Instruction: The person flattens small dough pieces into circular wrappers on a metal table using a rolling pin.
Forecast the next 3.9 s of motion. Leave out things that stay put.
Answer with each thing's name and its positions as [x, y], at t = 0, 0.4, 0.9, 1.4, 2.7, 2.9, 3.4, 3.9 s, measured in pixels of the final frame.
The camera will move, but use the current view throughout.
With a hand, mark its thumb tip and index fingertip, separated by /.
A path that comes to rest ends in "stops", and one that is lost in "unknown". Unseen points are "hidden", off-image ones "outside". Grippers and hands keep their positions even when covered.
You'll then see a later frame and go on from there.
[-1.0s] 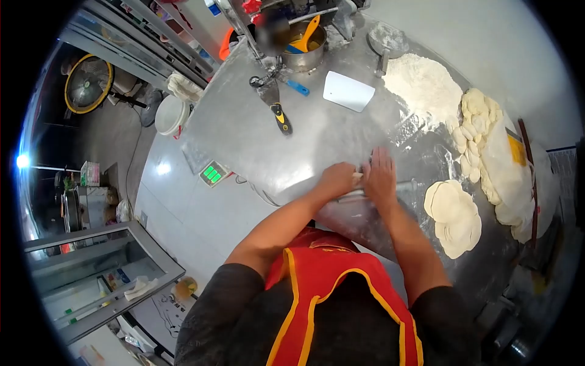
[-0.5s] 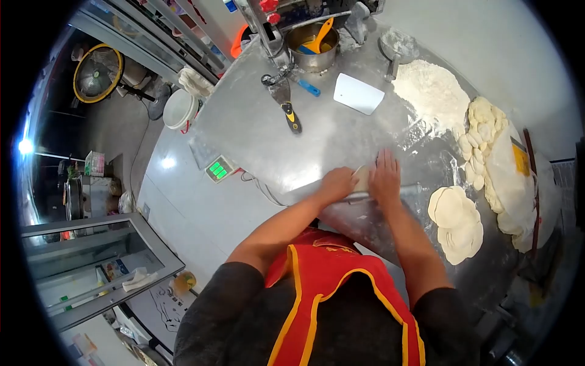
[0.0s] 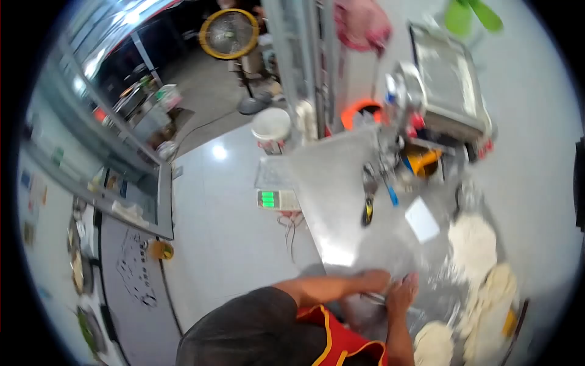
metal rolling pin: [389, 302] [381, 318] [381, 311] [382, 309] [437, 286] [437, 286] [437, 286] hidden
left hand: [384, 287]/[381, 286] [376, 286]/[374, 284] [375, 288]/[373, 285] [377, 286]/[372, 284] [463, 301]/[470, 277] [483, 333]/[494, 316] unknown
right hand: [399, 281]/[412, 273] [384, 305]/[399, 295] [387, 298]/[400, 290] [387, 295]/[403, 287] [433, 285]/[444, 277] [475, 306]/[467, 288] outside outside/[184, 364]

